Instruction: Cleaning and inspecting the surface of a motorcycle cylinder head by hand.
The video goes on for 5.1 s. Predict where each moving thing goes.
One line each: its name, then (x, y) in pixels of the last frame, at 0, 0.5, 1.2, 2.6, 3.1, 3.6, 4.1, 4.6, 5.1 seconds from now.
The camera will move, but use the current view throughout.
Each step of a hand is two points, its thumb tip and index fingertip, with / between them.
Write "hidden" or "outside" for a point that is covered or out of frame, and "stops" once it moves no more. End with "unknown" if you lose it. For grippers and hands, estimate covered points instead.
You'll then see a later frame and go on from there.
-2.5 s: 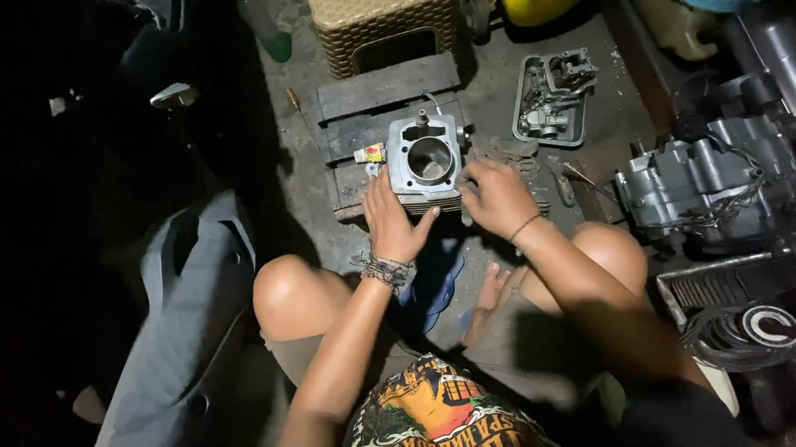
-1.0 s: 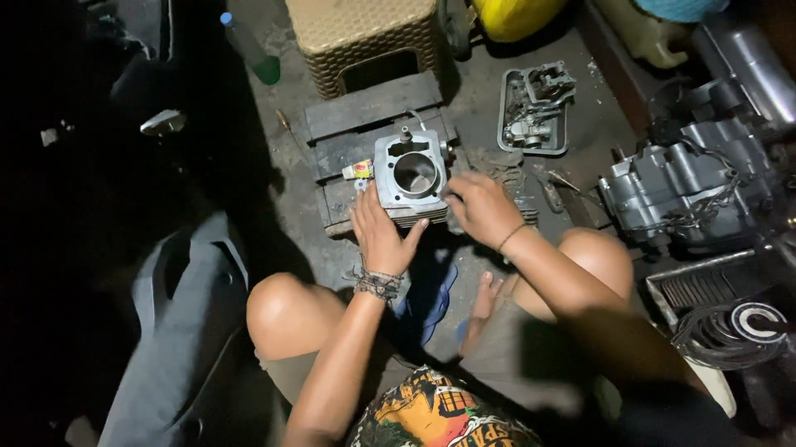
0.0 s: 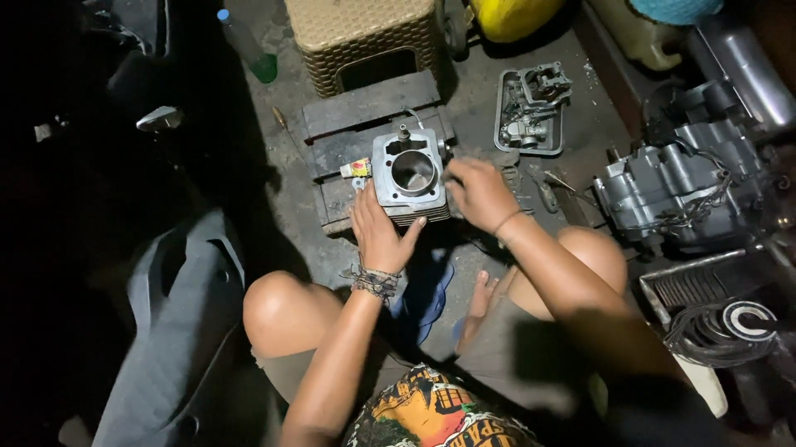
small gray piece of abrasive cloth: (449, 179) (447, 186) (450, 210) (445, 177) (446, 178) (447, 184) (448, 192) (450, 200) (451, 205)
right hand: (450, 182)/(450, 180) (455, 187)/(441, 178) (463, 210)/(443, 199) (456, 177)/(444, 172) (456, 175)/(442, 171) (457, 184)/(439, 174) (454, 194)/(441, 186) (458, 202)/(444, 195) (458, 209)/(446, 199)

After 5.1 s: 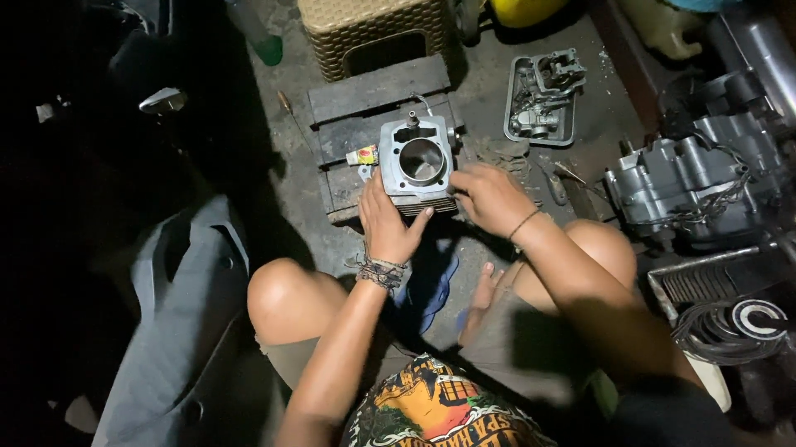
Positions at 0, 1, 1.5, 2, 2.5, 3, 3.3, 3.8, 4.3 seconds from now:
small gray piece of abrasive cloth: (456, 192) (454, 195) (457, 191) (456, 181) (455, 172) (453, 148) (450, 178) (450, 171) (453, 165)
right hand: (464, 197)/(452, 185) (463, 189)/(448, 181) (462, 193)/(453, 184) (463, 183)/(455, 177) (456, 172)/(457, 171) (450, 156)/(451, 149) (452, 183)/(456, 183) (453, 178)/(459, 176) (454, 173)/(457, 169)

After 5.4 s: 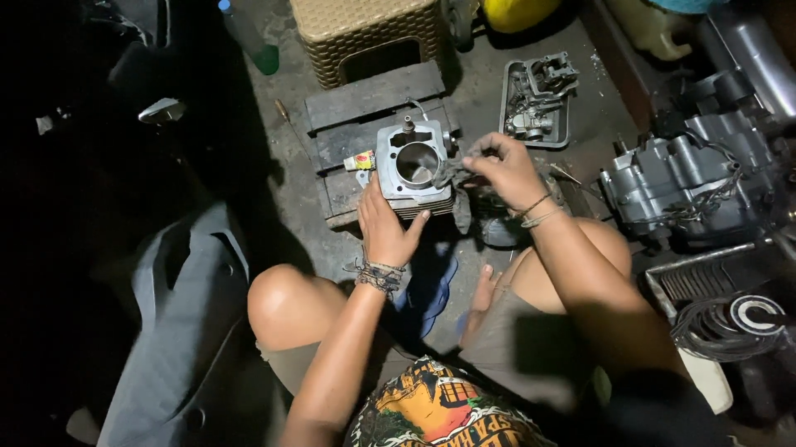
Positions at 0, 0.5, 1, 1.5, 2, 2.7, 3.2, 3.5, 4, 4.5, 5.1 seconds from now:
small gray piece of abrasive cloth: (453, 170) (448, 175) (447, 150) (450, 163) (452, 171) (452, 163) (449, 163) (444, 140) (451, 152) (456, 168) (456, 156)
right hand: (467, 163)/(473, 156) (444, 179)/(449, 170) (442, 157)/(447, 152) (446, 171)/(450, 165) (449, 178)/(454, 170) (446, 171)/(451, 165) (444, 173)/(450, 165) (439, 149)/(445, 144) (446, 161)/(451, 156) (451, 177)/(458, 171) (450, 166)/(455, 161)

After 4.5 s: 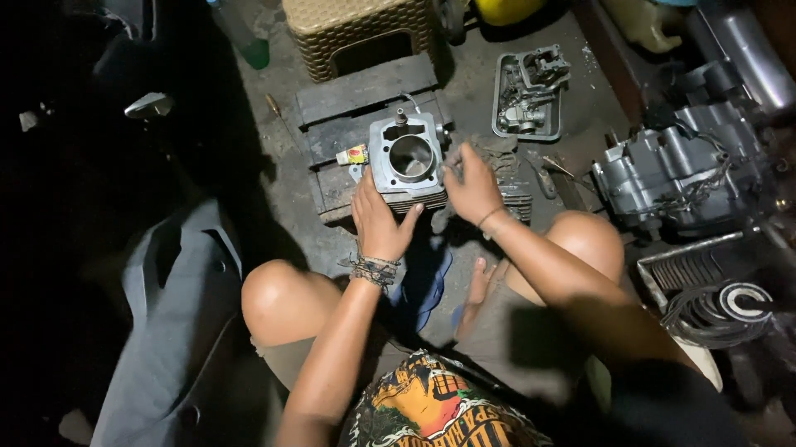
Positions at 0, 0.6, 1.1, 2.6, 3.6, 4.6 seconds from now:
small gray piece of abrasive cloth: (450, 163) (450, 151) (447, 165) (451, 172) (452, 153) (445, 136)
right hand: (445, 172)/(452, 166) (444, 160)/(449, 155) (444, 175)/(448, 170) (447, 186)/(452, 179) (450, 165)/(455, 158) (441, 146)/(446, 139)

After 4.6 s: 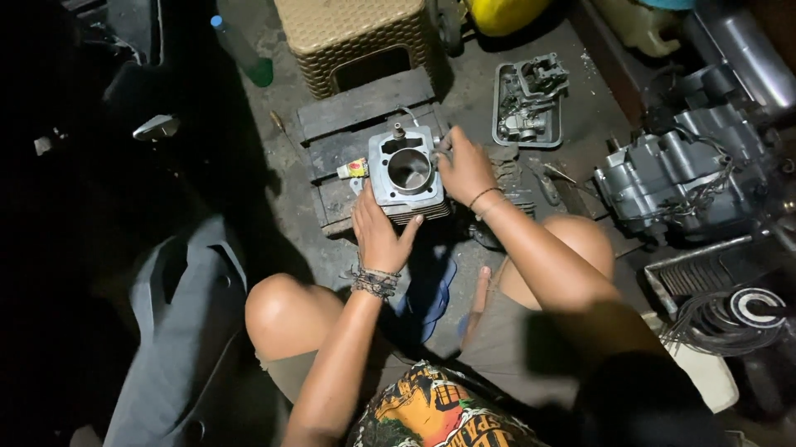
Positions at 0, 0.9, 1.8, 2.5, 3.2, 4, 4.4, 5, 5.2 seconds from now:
small gray piece of abrasive cloth: (444, 148) (449, 175) (448, 161) (440, 157) (435, 150) (443, 148) (442, 151) (448, 164) (440, 148)
right hand: (440, 158)/(445, 151) (448, 181)/(452, 176) (443, 170)/(448, 167) (437, 167)/(443, 162) (432, 158)/(440, 154) (437, 162)/(448, 152) (437, 161)/(453, 153) (440, 173)/(454, 169) (432, 155)/(449, 155)

